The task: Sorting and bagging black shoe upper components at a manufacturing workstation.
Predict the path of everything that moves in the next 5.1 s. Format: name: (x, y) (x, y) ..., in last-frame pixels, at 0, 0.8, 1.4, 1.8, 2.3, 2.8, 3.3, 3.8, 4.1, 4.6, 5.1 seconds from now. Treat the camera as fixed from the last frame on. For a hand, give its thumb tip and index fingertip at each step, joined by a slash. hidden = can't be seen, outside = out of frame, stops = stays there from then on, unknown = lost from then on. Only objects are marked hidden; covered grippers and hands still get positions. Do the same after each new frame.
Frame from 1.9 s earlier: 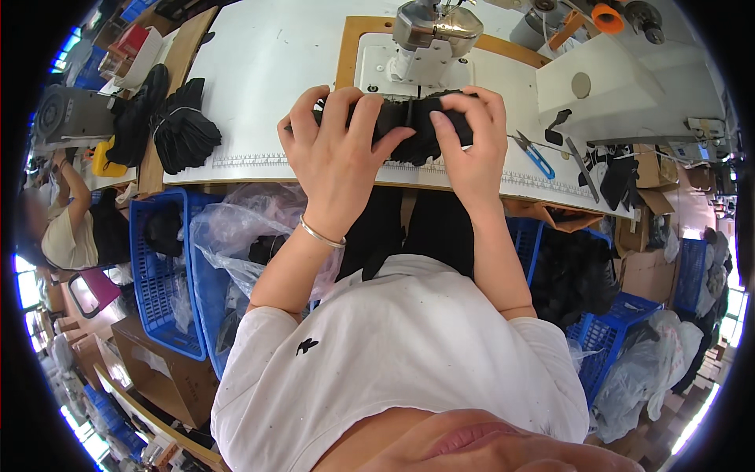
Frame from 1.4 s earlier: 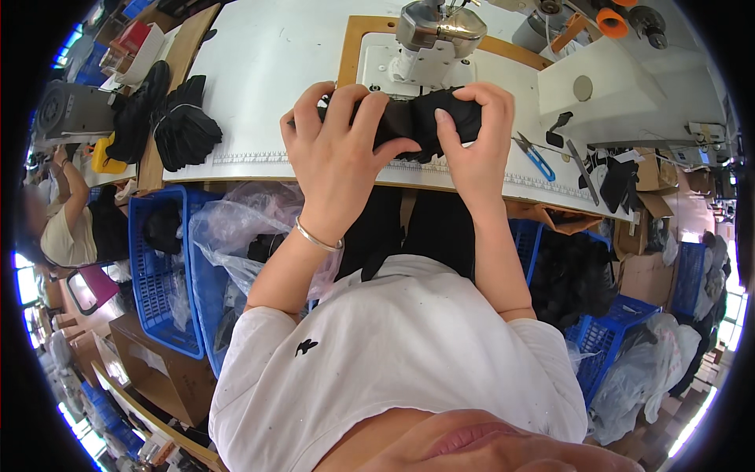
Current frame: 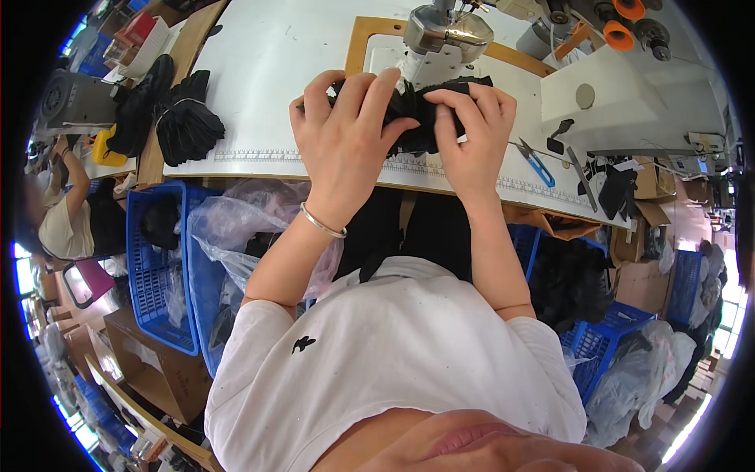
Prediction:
tied bundle of black shoe upper pieces: (409, 114) (410, 115) (406, 114) (405, 113) (400, 112) (401, 111) (398, 110) stops
left hand: (403, 120)/(393, 79) (389, 118)/(382, 91) (388, 118)/(375, 79) (389, 121)/(373, 88) (378, 116)/(372, 84) (378, 117)/(369, 82) (378, 115)/(367, 82) (375, 119)/(364, 79) (378, 117)/(366, 78) (380, 120)/(365, 80) (385, 131)/(360, 82)
right hand: (431, 111)/(436, 101) (435, 107)/(436, 97) (427, 105)/(427, 96) (415, 106)/(425, 92) (405, 105)/(408, 93) (401, 106)/(405, 97) (402, 101)/(401, 94) (395, 105)/(398, 96) (397, 101)/(400, 93) stops

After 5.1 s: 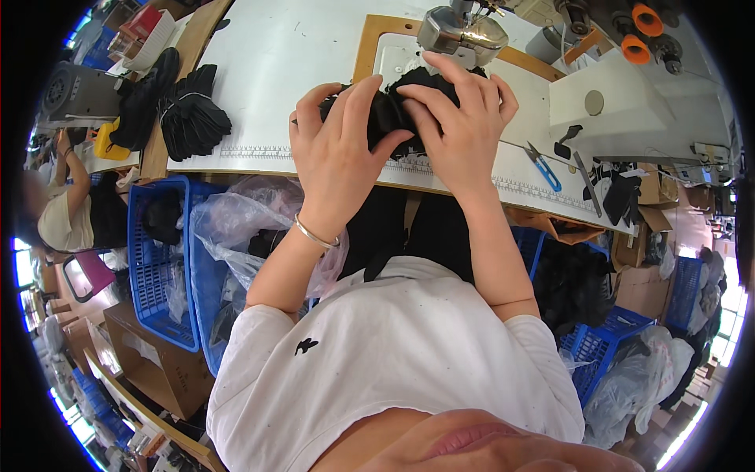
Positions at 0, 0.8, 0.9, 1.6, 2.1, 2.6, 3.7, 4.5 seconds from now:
left hand: (398, 132)/(375, 81) (389, 122)/(381, 93) (383, 118)/(380, 92) (384, 118)/(373, 78) (386, 122)/(366, 83) (383, 121)/(370, 84) (381, 121)/(365, 87) (380, 123)/(362, 89)
right hand: (409, 102)/(412, 90) (414, 103)/(416, 92) (410, 105)/(409, 97) (404, 105)/(409, 92) (411, 104)/(404, 94) (407, 104)/(404, 89) (392, 103)/(400, 88) (397, 96)/(395, 83)

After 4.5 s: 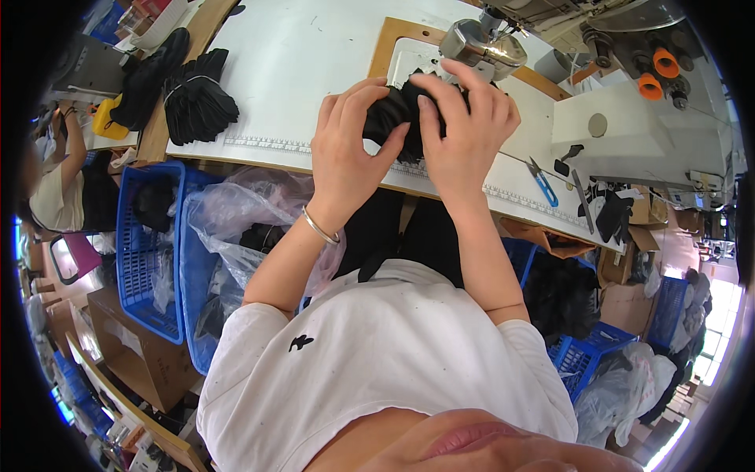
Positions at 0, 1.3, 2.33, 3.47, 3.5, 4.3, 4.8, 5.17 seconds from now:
left hand: (395, 126)/(384, 91) (396, 130)/(380, 95) (402, 123)/(376, 76) (402, 135)/(382, 98) (403, 135)/(383, 98) (408, 136)/(382, 88) (410, 132)/(383, 88) (408, 132)/(385, 75)
right hand: (416, 101)/(416, 89) (414, 103)/(413, 94) (415, 105)/(415, 95) (413, 113)/(420, 109) (415, 111)/(422, 107) (401, 118)/(410, 106) (407, 114)/(409, 105) (413, 105)/(414, 101)

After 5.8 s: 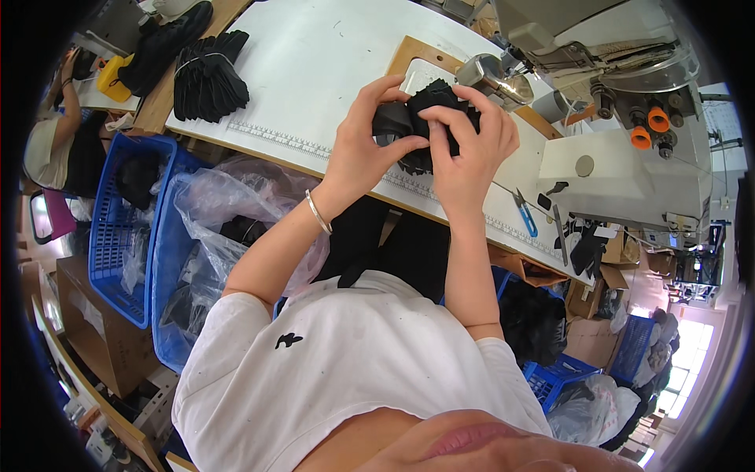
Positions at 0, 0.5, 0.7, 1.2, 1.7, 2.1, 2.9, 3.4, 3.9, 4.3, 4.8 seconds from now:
tied bundle of black shoe upper pieces: (432, 124) (432, 122) (433, 122) (434, 119) (442, 101) hidden hidden hidden hidden hidden hidden
translucent pink plastic bag: (239, 215) (239, 215) (239, 215) (239, 215) (239, 215) (239, 215) (261, 231) (262, 233) (251, 237) (251, 236) (249, 230)
left hand: (418, 144)/(400, 80) (420, 142)/(388, 70) (419, 142)/(387, 68) (417, 136)/(389, 66) (434, 118)/(411, 90) (293, 11)/(260, 20) (261, 315)/(260, 307) (244, 249)/(247, 235) (249, 240)/(252, 229) (249, 248)/(273, 230) (244, 267)/(271, 235)
right hand: (427, 122)/(429, 116) (420, 124)/(428, 117) (422, 124)/(429, 119) (420, 123)/(429, 115) (496, 161)/(471, 181) (577, 311)/(499, 375) (264, 344)/(252, 325) (282, 278)/(284, 279) (292, 251)/(293, 251) (294, 274)/(293, 274) (296, 262)/(296, 263)

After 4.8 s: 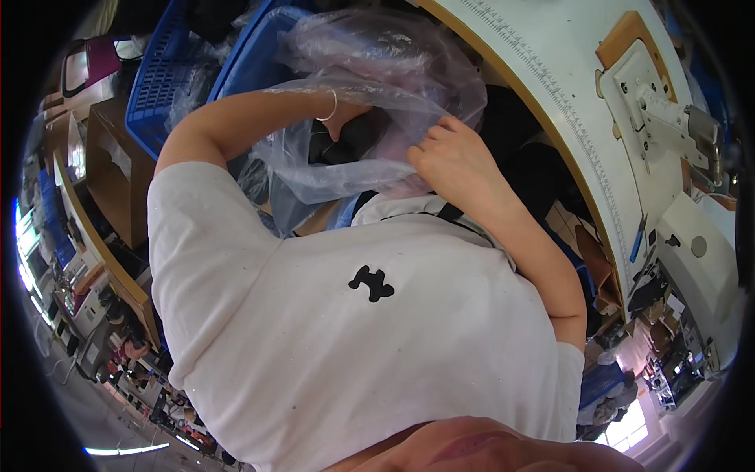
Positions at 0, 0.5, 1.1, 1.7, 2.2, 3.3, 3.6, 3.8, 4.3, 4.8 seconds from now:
tied bundle of black shoe upper pieces: (352, 135) (602, 318) (714, 280) (712, 292) (706, 256) (709, 267) (694, 244) (691, 242) (664, 206) (664, 187)
translucent pink plastic bag: (377, 100) (392, 94) (353, 90) stops
left hand: (332, 134)/(378, 108) (331, 136)/(327, 67) (648, 134)/(663, 65) (653, 184)/(676, 168) (652, 185)/(677, 169) (643, 190)/(669, 169) (648, 192)/(673, 175) stops
right hand: (427, 163)/(427, 164) (424, 166)/(417, 132) (620, 143)/(653, 131) (657, 182)/(678, 167) (662, 183)/(666, 180) (657, 188)/(667, 191) (661, 193)/(669, 194) (661, 195)/(670, 193) (665, 182)/(670, 181) (673, 174)/(675, 168)

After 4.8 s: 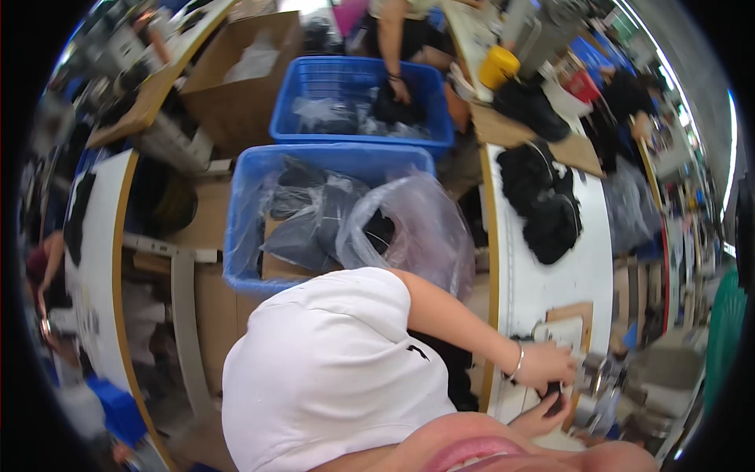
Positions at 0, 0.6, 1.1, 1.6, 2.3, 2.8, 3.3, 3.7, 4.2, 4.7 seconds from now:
tied bundle of black shoe upper pieces: (549, 389) (543, 383) (537, 377) (535, 375) (538, 375) (535, 378) (530, 379) (533, 375) stops
left hand: (537, 397)/(555, 390) (546, 392)/(563, 383) (531, 377)/(553, 377) (533, 373)/(556, 376) (535, 374)/(557, 371) (525, 380)/(558, 378) (521, 380)/(555, 379) (532, 375)/(557, 370) (552, 357)/(565, 353) (550, 363)/(564, 360)
right hand: (558, 395)/(562, 396) (577, 349)/(581, 342) (538, 391)/(544, 385) (535, 377)/(538, 391) (538, 384)/(544, 387) (531, 385)/(540, 390) (523, 391)/(532, 392) (517, 375)/(532, 390) (526, 377)/(537, 380) (529, 379)/(543, 381)

